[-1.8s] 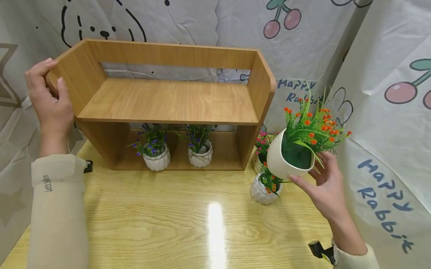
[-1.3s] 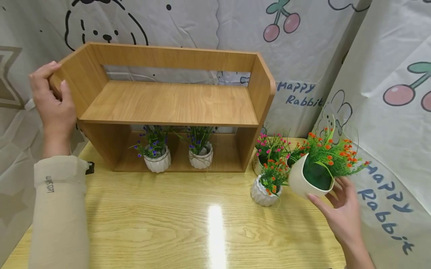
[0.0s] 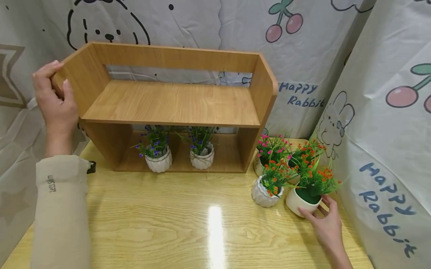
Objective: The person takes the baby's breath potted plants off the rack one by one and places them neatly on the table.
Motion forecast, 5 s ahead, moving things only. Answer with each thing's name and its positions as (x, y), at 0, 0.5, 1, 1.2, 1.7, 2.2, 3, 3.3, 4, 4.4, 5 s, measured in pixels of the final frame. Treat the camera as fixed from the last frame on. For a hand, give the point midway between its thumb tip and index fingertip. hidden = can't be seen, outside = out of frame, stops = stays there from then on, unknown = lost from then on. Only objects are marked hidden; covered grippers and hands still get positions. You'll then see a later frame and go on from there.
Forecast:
purple flower plant in ribbed white pot: (201, 149) (201, 149) (201, 149) (201, 149) (201, 149) (201, 149) (202, 148) (202, 147) (203, 147) (208, 148) (219, 158)
right hand: (309, 198) (305, 197) (302, 197) (304, 197) (320, 186) (261, 154) (202, 151) (201, 151) (203, 151) (207, 153) (217, 164)

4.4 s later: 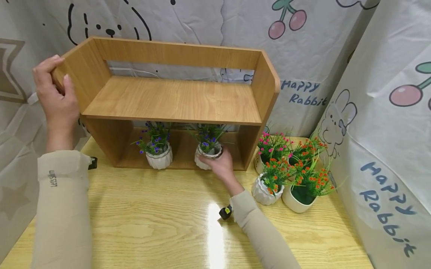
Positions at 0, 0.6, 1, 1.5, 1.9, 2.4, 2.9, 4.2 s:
purple flower plant in ribbed white pot: (209, 146) (219, 155) (227, 164) (234, 169) (234, 172) (233, 175) stops
right hand: (208, 150) (218, 162) (226, 171) (233, 178) (233, 180) (232, 183) (232, 183) (233, 168)

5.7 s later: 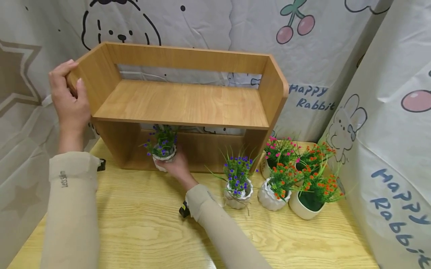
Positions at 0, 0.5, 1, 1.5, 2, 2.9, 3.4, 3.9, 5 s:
purple flower plant in ribbed white pot: (164, 148) (164, 148) (170, 149) (178, 159) (187, 173) (197, 180) stops
right hand: (165, 152) (166, 152) (170, 152) (177, 163) (185, 178) (197, 185) (193, 184) (194, 184) (197, 183)

